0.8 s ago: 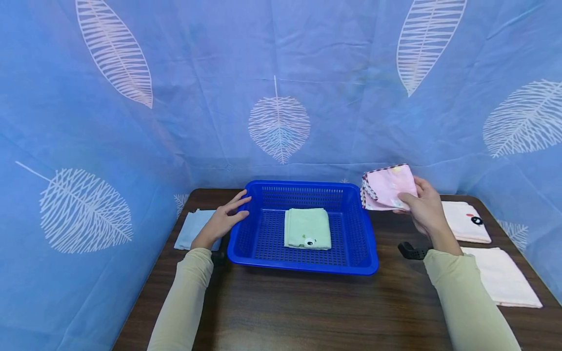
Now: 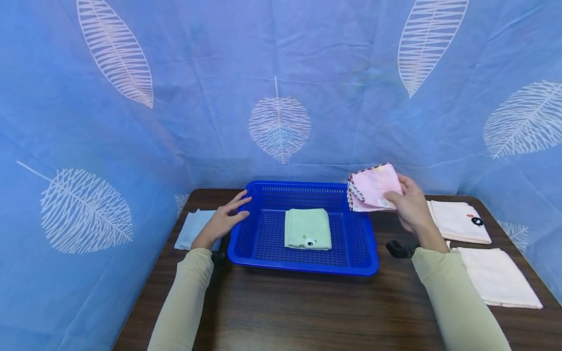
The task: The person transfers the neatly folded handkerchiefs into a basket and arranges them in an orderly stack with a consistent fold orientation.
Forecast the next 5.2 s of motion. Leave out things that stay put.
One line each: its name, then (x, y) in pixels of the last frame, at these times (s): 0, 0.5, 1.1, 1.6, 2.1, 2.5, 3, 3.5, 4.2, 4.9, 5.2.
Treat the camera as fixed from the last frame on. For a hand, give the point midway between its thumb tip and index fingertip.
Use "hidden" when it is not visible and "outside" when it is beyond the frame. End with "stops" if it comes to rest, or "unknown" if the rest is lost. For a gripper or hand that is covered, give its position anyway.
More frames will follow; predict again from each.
pink handkerchief with striped trim: (374, 188) (363, 186) (350, 186) (342, 186) (334, 187) (329, 185) (317, 186) (305, 190) (302, 197) (299, 207) (299, 211)
right hand: (395, 184) (384, 182) (372, 181) (363, 181) (354, 181) (350, 180) (337, 181) (324, 186) (321, 192) (317, 201) (317, 205)

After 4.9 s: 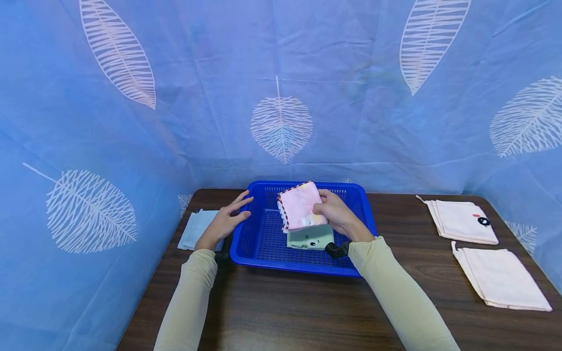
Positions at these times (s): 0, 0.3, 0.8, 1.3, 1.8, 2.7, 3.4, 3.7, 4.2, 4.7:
pink handkerchief with striped trim: (301, 207) (301, 211) (301, 215) (307, 222) stops
right hand: (319, 201) (320, 205) (318, 210) (320, 218) (328, 214) (326, 208) (320, 198) (324, 190) (329, 181) (334, 180)

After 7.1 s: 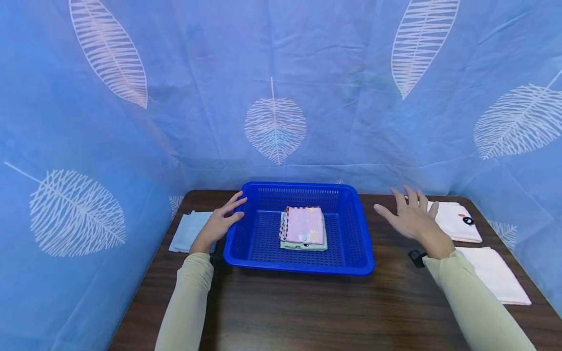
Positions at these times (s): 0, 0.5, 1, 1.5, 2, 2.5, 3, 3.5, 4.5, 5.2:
plain pale pink handkerchief: (490, 274) (490, 274) (490, 274) (490, 274) (490, 274) (490, 274) (490, 274) (490, 274) (479, 273) (479, 272)
right hand: (392, 196) (413, 204) (433, 218) (444, 230) (467, 244) (479, 248) (493, 257) (505, 269) (505, 266) (507, 271)

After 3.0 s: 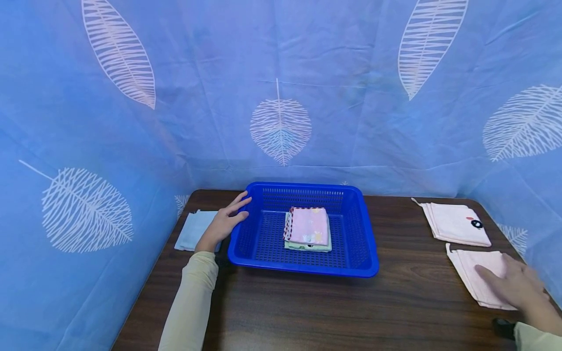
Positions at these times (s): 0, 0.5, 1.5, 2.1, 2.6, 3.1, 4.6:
plain pale pink handkerchief: (490, 279) (490, 279) (485, 276) (485, 275) (482, 273) (475, 270) (469, 246)
right hand: (503, 261) (515, 274) (515, 270) (517, 276) (512, 270) (504, 268) (494, 237)

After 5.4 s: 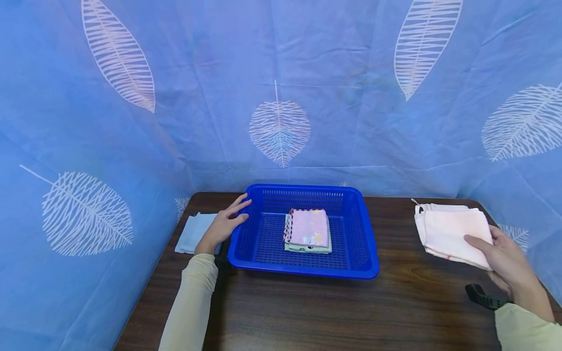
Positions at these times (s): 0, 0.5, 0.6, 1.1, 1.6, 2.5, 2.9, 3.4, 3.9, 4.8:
plain pale pink handkerchief: (457, 235) (454, 229) (453, 227) (441, 219) (430, 214) (409, 207) (397, 206) (382, 205) (363, 203) (346, 198)
right hand: (479, 227) (477, 220) (475, 217) (462, 210) (452, 205) (430, 197) (417, 196) (402, 194) (383, 191) (365, 187)

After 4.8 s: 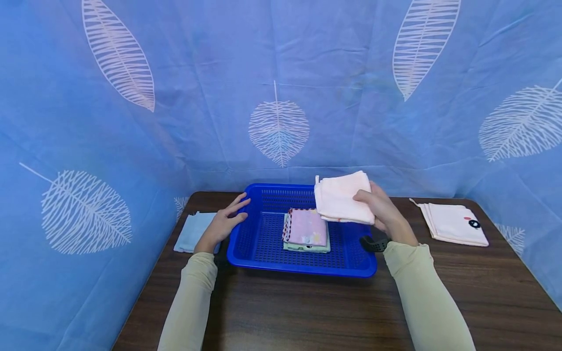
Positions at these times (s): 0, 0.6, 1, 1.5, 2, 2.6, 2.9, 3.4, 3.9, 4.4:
plain pale pink handkerchief: (344, 198) (331, 197) (321, 193) (312, 195) (311, 204) (305, 212) (304, 215) (304, 221) stops
right hand: (364, 186) (349, 186) (340, 182) (328, 185) (326, 194) (319, 203) (316, 207) (317, 211) (322, 209) (329, 205)

